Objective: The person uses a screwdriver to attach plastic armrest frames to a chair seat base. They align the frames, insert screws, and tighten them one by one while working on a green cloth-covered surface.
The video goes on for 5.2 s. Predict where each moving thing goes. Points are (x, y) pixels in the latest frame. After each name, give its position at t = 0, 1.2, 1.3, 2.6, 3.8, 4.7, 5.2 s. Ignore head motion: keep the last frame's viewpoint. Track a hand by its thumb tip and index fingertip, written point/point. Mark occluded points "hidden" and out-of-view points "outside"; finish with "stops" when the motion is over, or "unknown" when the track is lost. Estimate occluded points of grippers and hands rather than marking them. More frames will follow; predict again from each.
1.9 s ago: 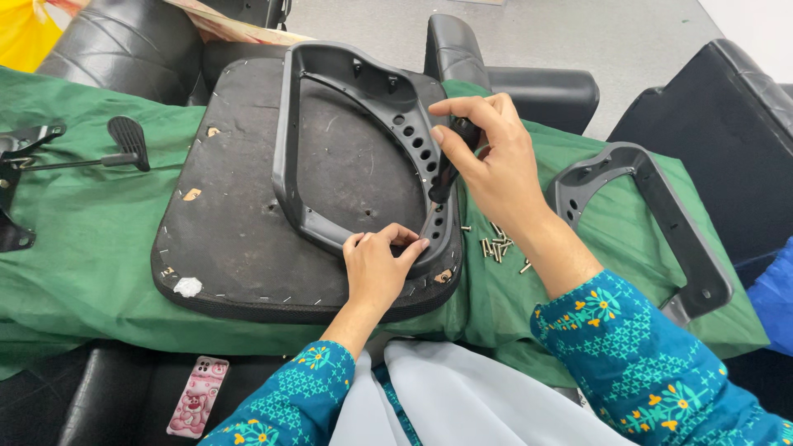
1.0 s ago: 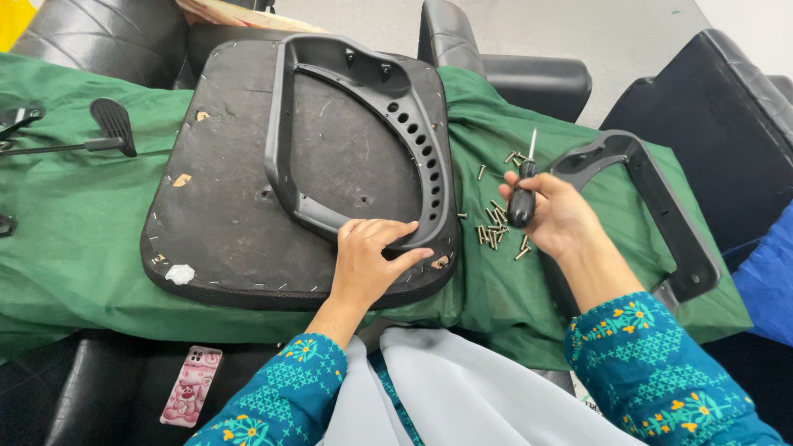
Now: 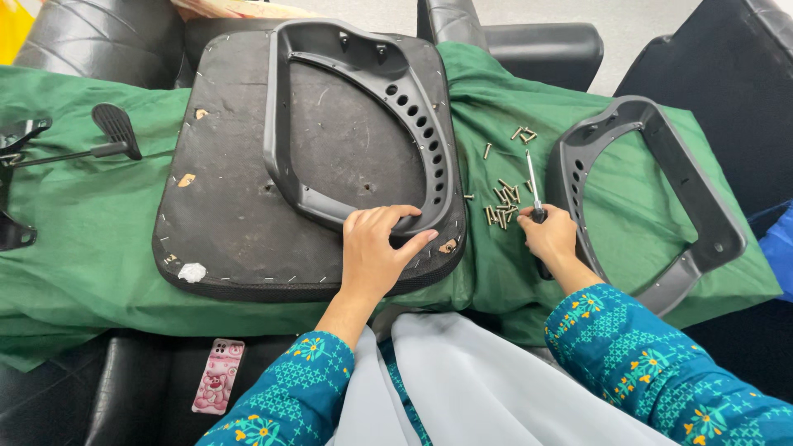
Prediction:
black-handled screwdriver: (538, 214) (501, 211) (499, 210) (374, 170) (384, 169) (385, 169) (394, 168)
left hand: (433, 233)/(413, 217) (427, 234)/(405, 211) (421, 236)/(393, 205) (339, 190)/(335, 216) (361, 203)/(369, 214) (360, 205)/(370, 217) (358, 204)/(366, 222)
right hand: (519, 217)/(524, 216) (494, 217)/(502, 212) (494, 217)/(501, 212) (359, 194)/(359, 194) (372, 193)/(370, 196) (378, 195)/(375, 195) (393, 189)/(390, 148)

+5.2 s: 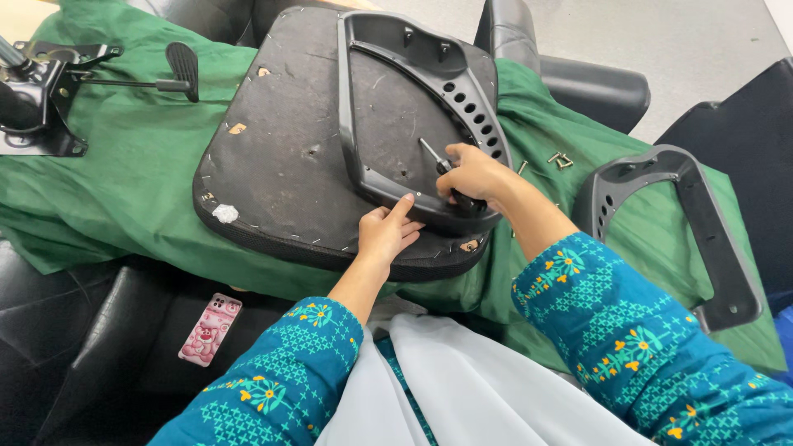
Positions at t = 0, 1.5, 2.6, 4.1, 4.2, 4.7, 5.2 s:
black-handled screwdriver: (447, 171) (449, 138) (441, 136) (439, 133) (438, 135) (454, 143) (451, 147)
right hand: (443, 190)/(446, 152) (454, 107)/(463, 71) (447, 77)/(442, 50) (448, 69)/(439, 44) (442, 76)/(438, 57) (464, 88)/(476, 89) (458, 97)/(469, 97)

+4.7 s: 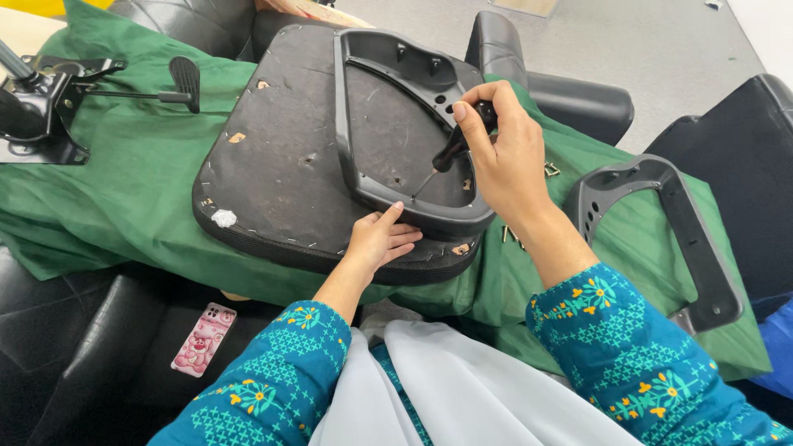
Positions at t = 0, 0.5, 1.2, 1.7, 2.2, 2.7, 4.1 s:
right hand: (457, 104)/(469, 105) (451, 113)/(462, 113) (481, 111)/(490, 120) (463, 92)/(445, 73) (452, 90)/(433, 67) (452, 89)/(435, 69) (458, 87)/(441, 71)

